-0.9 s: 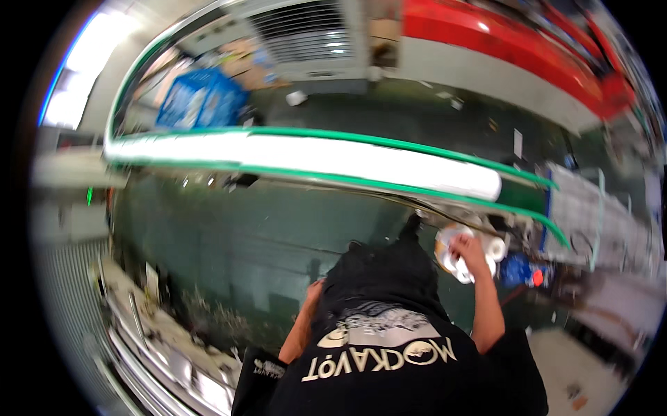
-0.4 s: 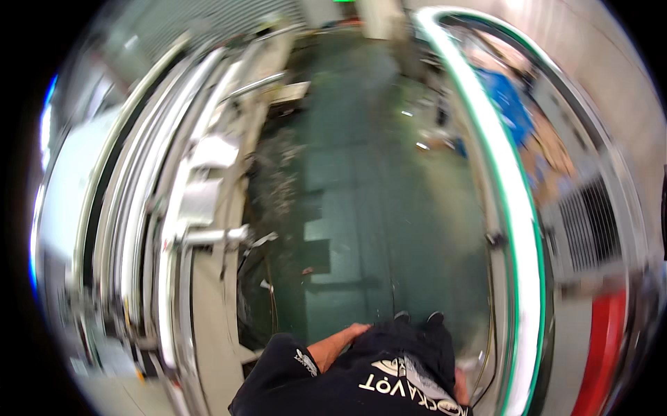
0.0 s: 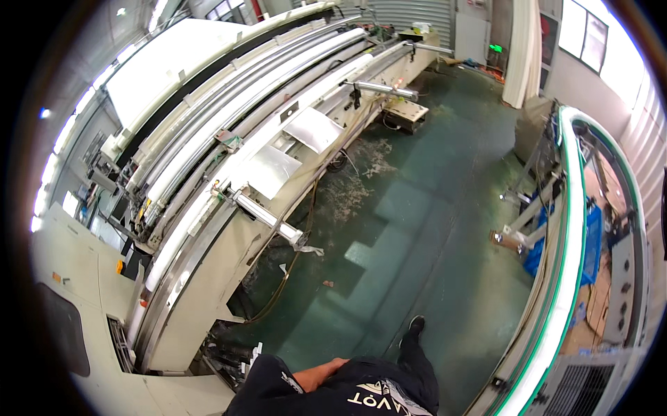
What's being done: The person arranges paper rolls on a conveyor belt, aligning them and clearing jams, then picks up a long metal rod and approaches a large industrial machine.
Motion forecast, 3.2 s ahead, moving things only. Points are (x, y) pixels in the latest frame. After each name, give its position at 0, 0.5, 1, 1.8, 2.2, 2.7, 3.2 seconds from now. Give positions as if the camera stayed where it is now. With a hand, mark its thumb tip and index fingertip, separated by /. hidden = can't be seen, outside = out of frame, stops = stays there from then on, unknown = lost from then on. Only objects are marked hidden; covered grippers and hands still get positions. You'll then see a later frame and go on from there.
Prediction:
long dark metal rod: (321, 175) (321, 175) (355, 163) (401, 75) (379, 43) (356, 38) (353, 40)
left hand: (355, 359)/(356, 366) (367, 234)/(368, 240) (348, 155)/(355, 156) (385, 62)/(394, 66) (375, 41)/(381, 43) (341, 36)/(346, 37) (342, 38)/(347, 39)
right hand: (432, 380)/(432, 382) (476, 243)/(476, 241) (462, 148)/(461, 144) (474, 86)/(477, 86) (443, 68)/(447, 69) (409, 52)/(411, 53) (409, 56)/(409, 58)

